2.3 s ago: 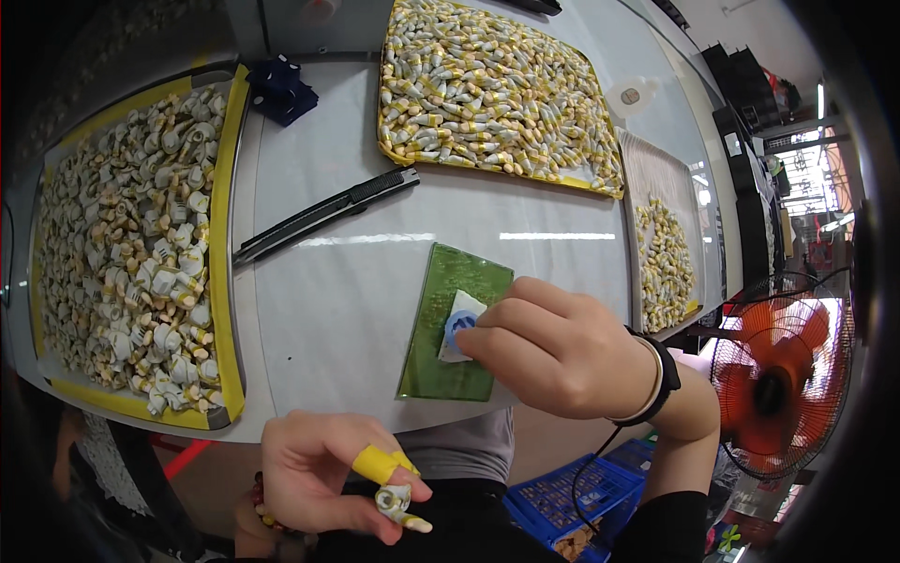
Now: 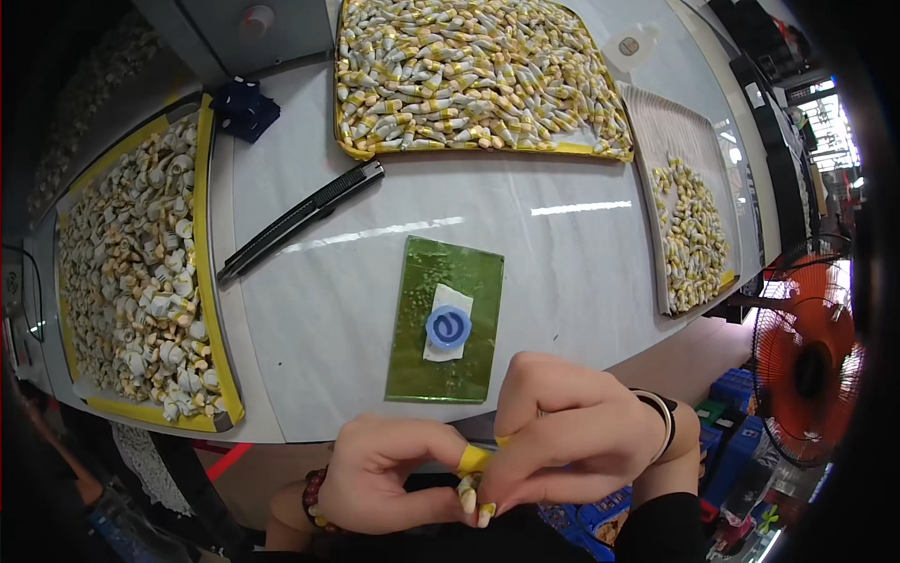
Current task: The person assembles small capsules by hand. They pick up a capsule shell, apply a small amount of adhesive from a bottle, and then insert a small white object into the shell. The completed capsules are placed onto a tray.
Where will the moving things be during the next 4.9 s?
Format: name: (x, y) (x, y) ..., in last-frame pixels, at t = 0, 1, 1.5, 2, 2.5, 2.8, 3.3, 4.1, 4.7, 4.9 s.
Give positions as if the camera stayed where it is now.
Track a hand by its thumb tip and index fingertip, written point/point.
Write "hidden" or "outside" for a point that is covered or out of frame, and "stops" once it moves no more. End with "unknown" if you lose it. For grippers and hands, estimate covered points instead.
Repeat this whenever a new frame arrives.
white and yellow figurine body: hidden hidden hidden (122, 533) (396, 548) (414, 540) (396, 520) (450, 491) (476, 514) (478, 513)
left hand: (476, 508)/(482, 466) (106, 101)/(106, 72) (144, 72)/(147, 55) (113, 536)/(125, 482) outside/(412, 537) outside/(453, 540) outside/(427, 498) (409, 465)/(486, 482) (443, 504)/(514, 489) (442, 502)/(510, 494)
right hand: (497, 512)/(489, 492) (577, 476)/(595, 457) (627, 425)/(643, 414) (643, 161)/(633, 151) (608, 154)/(611, 140) (544, 322)/(519, 306) (497, 358)/(488, 340) (503, 465)/(480, 477) (505, 476)/(500, 482) (501, 480)/(495, 484)

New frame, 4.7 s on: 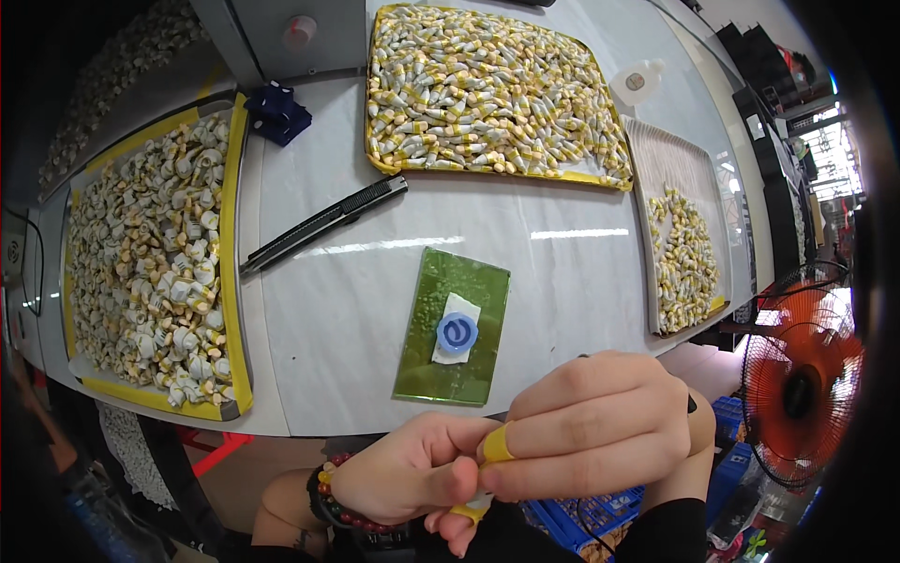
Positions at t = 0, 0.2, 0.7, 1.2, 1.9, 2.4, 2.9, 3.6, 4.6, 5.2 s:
white and yellow figurine body: (478, 501) (480, 500) (483, 490) (491, 480) (487, 470) (460, 475) (429, 513) (395, 487) (467, 491) (470, 488)
small white and yellow figurine arm: hidden hidden hidden (507, 458) (505, 480) (480, 491) (442, 539) (416, 513) (487, 504) (490, 499)
small white and yellow figurine arm: hidden hidden hidden hidden hidden hidden (605, 324) hidden (478, 481) (483, 474)
left hand: (451, 485)/(510, 485) (450, 484)/(506, 490) (459, 454)/(513, 481) (457, 440)/(509, 483) (480, 498)/(505, 451) (453, 503)/(481, 451) (423, 545)/(460, 495) (391, 523)/(404, 461) (477, 502)/(465, 471) (479, 495)/(472, 461)
right hand: (506, 463)/(502, 467) (502, 468)/(498, 469) (503, 464)/(499, 455) (539, 438)/(533, 429) (600, 449)/(585, 450) (661, 250)/(662, 238) (624, 328)/(619, 305) (514, 366)/(482, 341) (485, 473)/(498, 472) (498, 472)/(503, 468)

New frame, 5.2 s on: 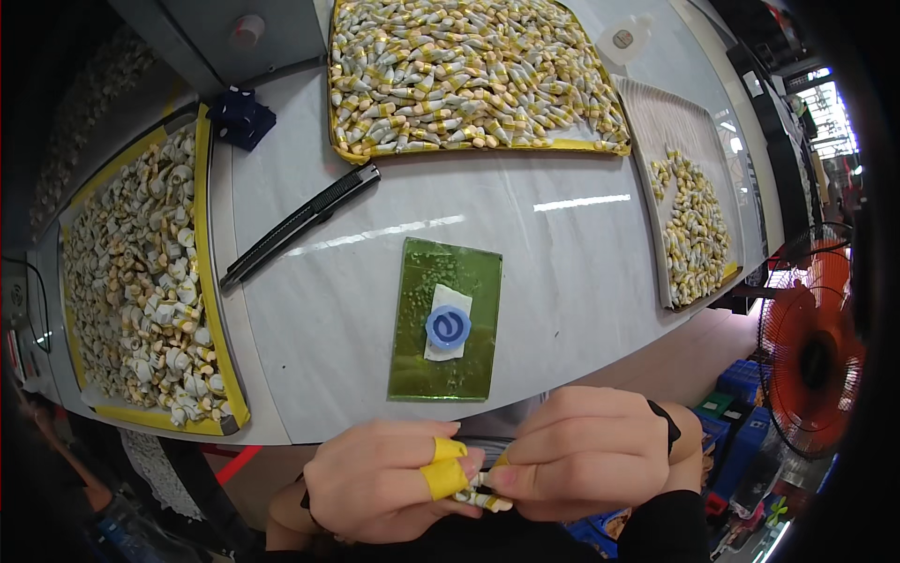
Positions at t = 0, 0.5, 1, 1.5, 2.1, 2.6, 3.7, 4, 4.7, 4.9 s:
white and yellow figurine body: (471, 493) (466, 481) (473, 488) (89, 330) hidden hidden hidden hidden hidden hidden
small white and yellow figurine arm: (482, 480) (464, 491) (476, 492) hidden hidden hidden hidden hidden hidden hidden
white and yellow figurine body: hidden hidden hidden hidden hidden (76, 147) (391, 498) (384, 503) (433, 473) (451, 475)
small white and yellow figurine arm: hidden hidden hidden hidden hidden hidden hidden hidden (498, 431) (457, 479)
left hand: (484, 496)/(471, 465) (483, 506)/(462, 453) (479, 503)/(469, 463) (86, 366)/(62, 325) (130, 91)/(137, 71) (80, 162)/(87, 117) (375, 534)/(410, 478) (355, 539)/(406, 481) (399, 475)/(453, 457) (420, 473)/(470, 468)
right hand: (500, 475)/(502, 475) (515, 483)/(508, 467) (490, 501)/(489, 486) (543, 488)/(552, 469) (606, 444)/(620, 433) (679, 226)/(688, 205) (523, 340)/(482, 317) (507, 334)/(470, 321) (527, 420)/(498, 419) (511, 471)/(484, 453)

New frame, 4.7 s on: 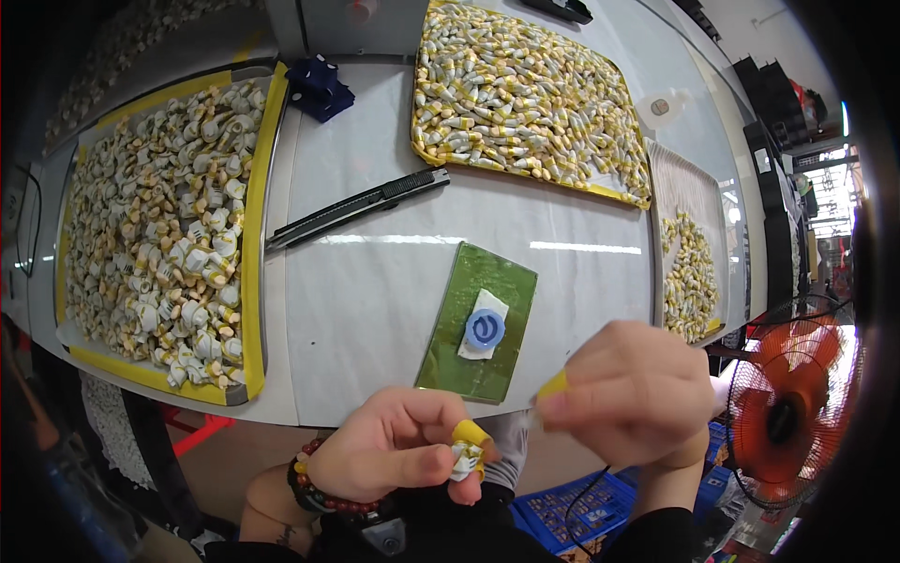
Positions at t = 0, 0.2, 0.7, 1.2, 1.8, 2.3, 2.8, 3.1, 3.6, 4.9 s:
white and yellow figurine body: (465, 460) (479, 464) (504, 477) (489, 480) (470, 482) (448, 475) (433, 477) (418, 477) (404, 489) (486, 483)
small white and yellow figurine arm: (536, 419) (501, 461) hidden hidden (479, 507) (454, 495) (435, 500) (418, 503) (407, 514) (509, 499)
small white and yellow figurine arm: hidden hidden hidden hidden hidden hidden hidden hidden (495, 328) (502, 473)
left hand: (438, 459)/(480, 449) (456, 458)/(492, 460) (490, 462)/(511, 469) (481, 475)/(494, 466) (457, 507)/(489, 464) (413, 503)/(469, 459) (399, 504)/(459, 460) (379, 507)/(450, 462) (379, 524)/(430, 470) (491, 495)/(497, 458)
right hand: (555, 415)/(547, 404) (546, 456)/(532, 434) (539, 449)/(525, 456) (543, 464)/(534, 456) (681, 292)/(676, 276) (686, 290)/(689, 282) (695, 272)/(691, 263) (661, 318)/(660, 308) (536, 349)/(526, 325) (507, 465)/(533, 468)

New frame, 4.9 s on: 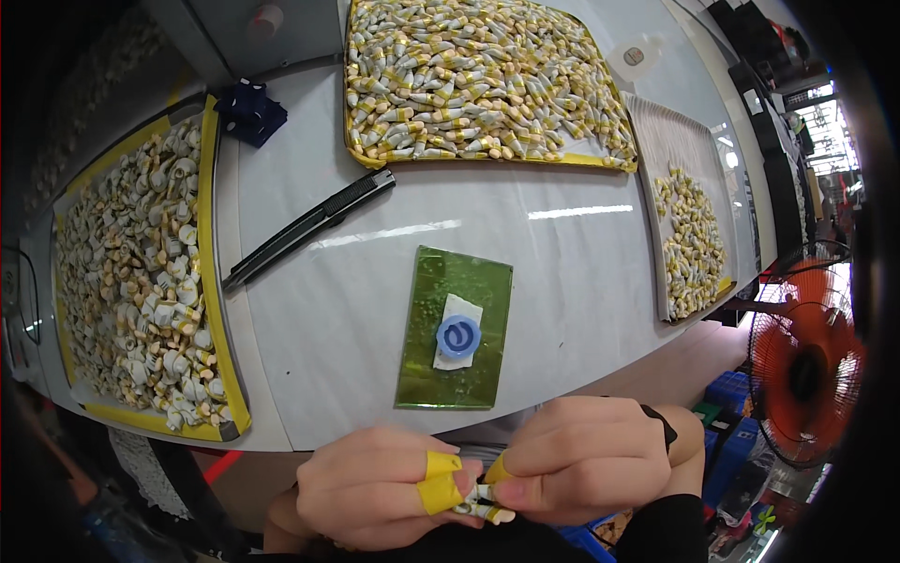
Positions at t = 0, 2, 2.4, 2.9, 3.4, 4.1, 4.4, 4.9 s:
white and yellow figurine body: (471, 500) (100, 349) hidden hidden hidden hidden hidden hidden
left hand: (482, 508)/(476, 479) (116, 398)/(96, 348) (128, 73)/(121, 55) (110, 72)/(115, 52) outside (400, 552)/(464, 501) outside/(466, 513) (420, 553)/(467, 505)
right hand: (492, 481)/(517, 486) (573, 491)/(587, 452) (622, 454)/(634, 432) (663, 409)/(676, 400) (605, 148)/(604, 135) (554, 328)/(533, 320) (526, 357)/(511, 342) (506, 369)/(514, 356)

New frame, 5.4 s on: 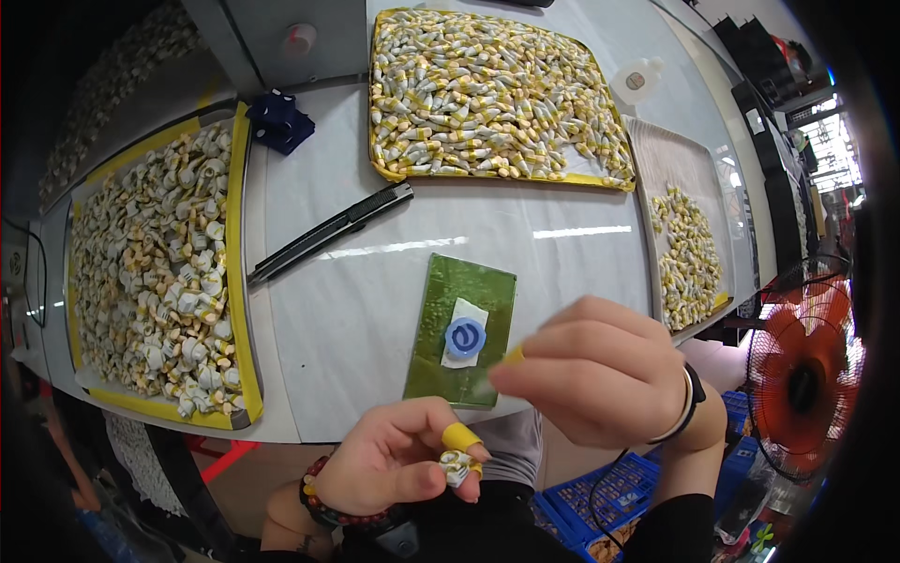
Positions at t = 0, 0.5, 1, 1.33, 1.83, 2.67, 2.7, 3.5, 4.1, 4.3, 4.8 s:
white and yellow figurine body: (454, 466) (481, 476) (488, 481) (470, 474) (464, 475) (441, 492) (440, 492) (455, 488) (495, 495) (498, 494) (503, 504)
small white and yellow figurine arm: (482, 387) (490, 465) (488, 481) (487, 491) (475, 495) (458, 514) (456, 516) (485, 501) (520, 508) (522, 511) (528, 520)
small white and yellow figurine arm: hidden hidden hidden hidden hidden hidden hidden (494, 475) (507, 486) (509, 487) (525, 502)
left hand: (424, 480)/(470, 451) (458, 466)/(486, 470) (472, 467)/(492, 469) (466, 498)/(480, 447) (457, 499)/(478, 450) (430, 523)/(458, 471) (427, 523)/(455, 472) (474, 522)/(453, 473) (500, 508)/(494, 477) (503, 505)/(499, 479) (487, 501)/(498, 488)
right hand: (535, 398)/(519, 369) (540, 452)/(513, 456) (534, 449)/(514, 453) (673, 338)/(682, 313) (676, 244)/(680, 240) (541, 371)/(510, 346) (536, 370)/(507, 344) (514, 461)/(520, 467) (512, 481)/(535, 479) (513, 484)/(538, 481) (543, 493)/(547, 491)

